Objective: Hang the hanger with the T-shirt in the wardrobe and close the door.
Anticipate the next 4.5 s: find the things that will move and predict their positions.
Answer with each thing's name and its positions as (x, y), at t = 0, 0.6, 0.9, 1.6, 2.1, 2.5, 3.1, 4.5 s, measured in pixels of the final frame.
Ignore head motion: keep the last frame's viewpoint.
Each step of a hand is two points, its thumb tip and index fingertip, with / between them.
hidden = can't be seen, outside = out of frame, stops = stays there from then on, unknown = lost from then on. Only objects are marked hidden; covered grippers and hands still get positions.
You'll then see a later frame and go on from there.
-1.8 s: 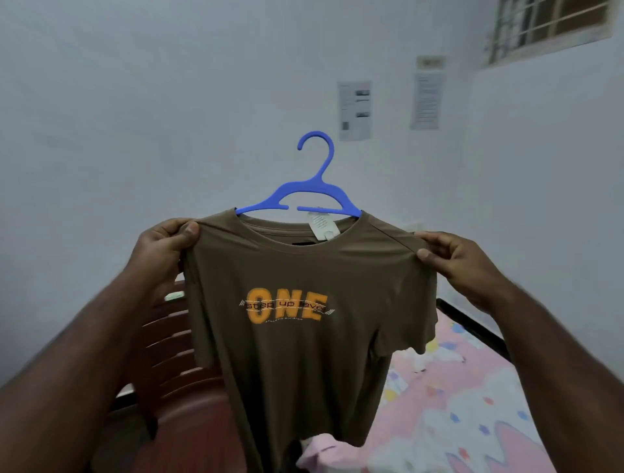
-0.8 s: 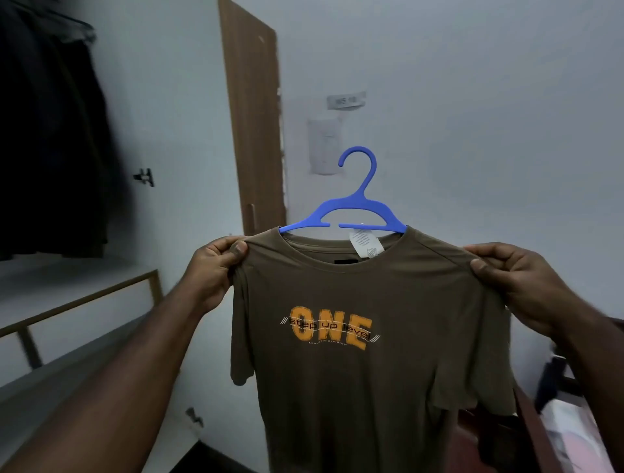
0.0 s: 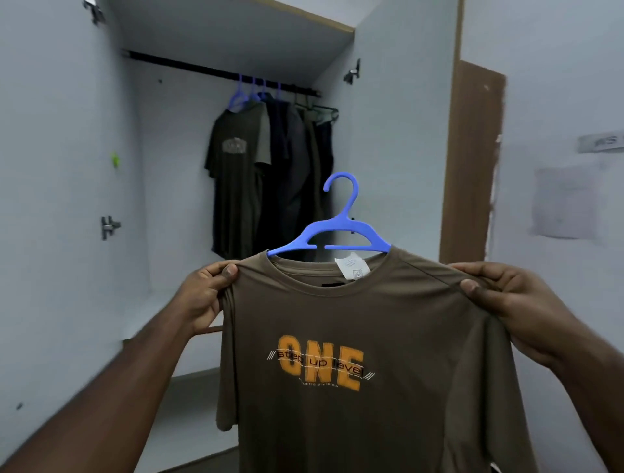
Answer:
brown T-shirt on a blue hanger: (353, 375) (258, 299) (246, 278) (240, 236) (228, 200) (228, 177) (234, 163) (244, 179)
left hand: (235, 269)/(244, 267) (191, 225)/(176, 202) (201, 219)/(190, 199) (208, 185)/(194, 170) (204, 164)/(193, 150) (212, 151)/(204, 138) (219, 152)/(213, 139) (255, 172)/(252, 172)
right hand: (459, 286)/(445, 274) (319, 214)/(311, 210) (296, 199)/(289, 196) (275, 167)/(271, 165) (250, 136)/(248, 137) (248, 115)/(252, 113) (252, 113)/(254, 106) (279, 137)/(285, 133)

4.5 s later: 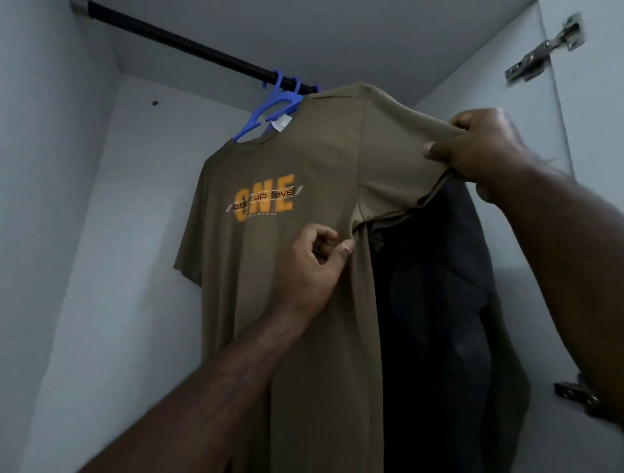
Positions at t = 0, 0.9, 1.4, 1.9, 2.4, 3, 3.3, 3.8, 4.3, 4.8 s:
brown T-shirt on a blue hanger: (291, 263) (307, 267) (300, 284) (294, 278) stops
left hand: (349, 242)/(338, 242) (386, 286)/(380, 273) (334, 355)/(321, 318) outside/(288, 434) unknown
right hand: (419, 152)/(433, 144) (475, 149)/(479, 142) (476, 214)/(472, 188) outside/(443, 370) unknown

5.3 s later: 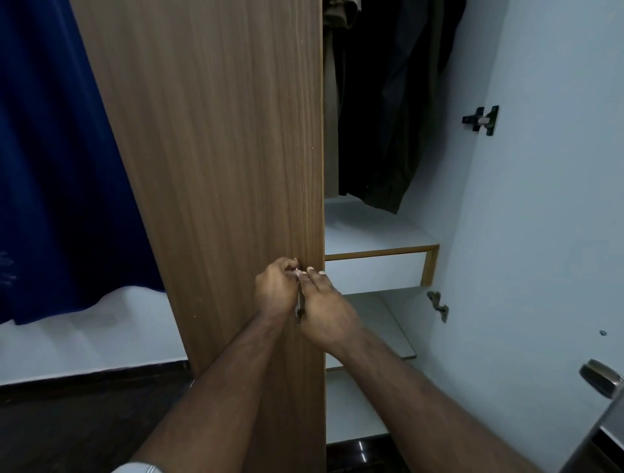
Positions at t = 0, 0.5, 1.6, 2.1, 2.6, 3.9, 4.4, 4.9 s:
wooden wardrobe door: (232, 215) (229, 202) (258, 247) (258, 247) (258, 247) (258, 247) (225, 207) (226, 208)
wooden wardrobe door with lock: (546, 244) (546, 244) (546, 244) (546, 244) (559, 225) (413, 207) (403, 206) (401, 206)
left hand: (292, 272)/(296, 263) (303, 251)/(304, 247) (432, 320)/(421, 283) outside outside/(616, 290) (323, 266)/(310, 251) (310, 250)/(298, 240) (303, 245)/(307, 249)
right hand: (301, 308)/(302, 265) (302, 288)/(306, 249) (441, 323)/(454, 283) outside outside (392, 244)/(386, 253) (361, 230)/(357, 239) (350, 227)/(347, 231)

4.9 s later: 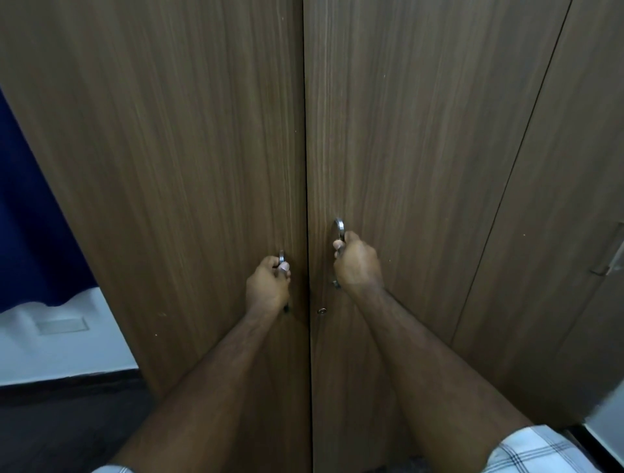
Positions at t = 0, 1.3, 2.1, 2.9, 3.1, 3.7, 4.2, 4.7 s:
wooden wardrobe door: (185, 215) (189, 215) (186, 228) (186, 228) (186, 228) hidden hidden hidden
wooden wardrobe door with lock: (405, 215) (402, 218) (400, 245) (400, 245) (400, 245) (400, 245) hidden hidden
left hand: (282, 263)/(287, 268) (284, 259)/(292, 264) (317, 327)/(300, 286) outside outside unknown
right hand: (340, 243)/(337, 247) (335, 231)/(334, 239) (341, 312)/(360, 274) outside outside unknown

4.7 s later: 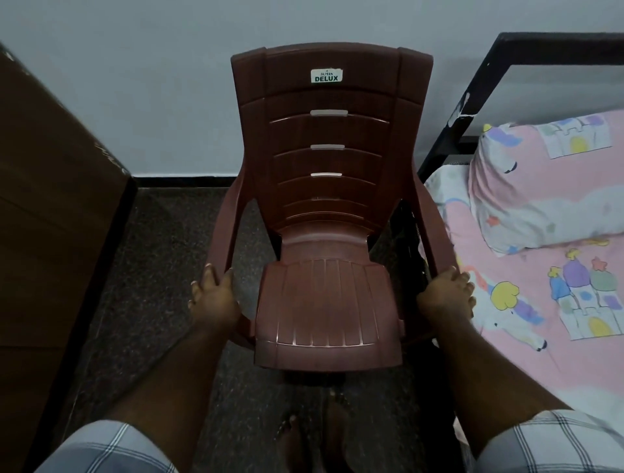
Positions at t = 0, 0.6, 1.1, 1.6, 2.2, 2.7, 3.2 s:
maroon plastic armchair: (327, 234) (332, 228) (327, 222) (318, 172) (318, 113) (314, 118) (312, 127)
left hand: (231, 301)/(228, 268) (229, 299)/(212, 258) (223, 279)/(202, 252) (214, 223)/(195, 196) (231, 171)/(213, 148) (228, 176)/(211, 153) (230, 183)/(213, 159)
right hand: (424, 297)/(455, 269) (426, 277)/(459, 263) (427, 268)/(450, 258) (424, 216)/(446, 204) (400, 159)/(418, 150) (395, 166)/(414, 156) (393, 170)/(415, 155)

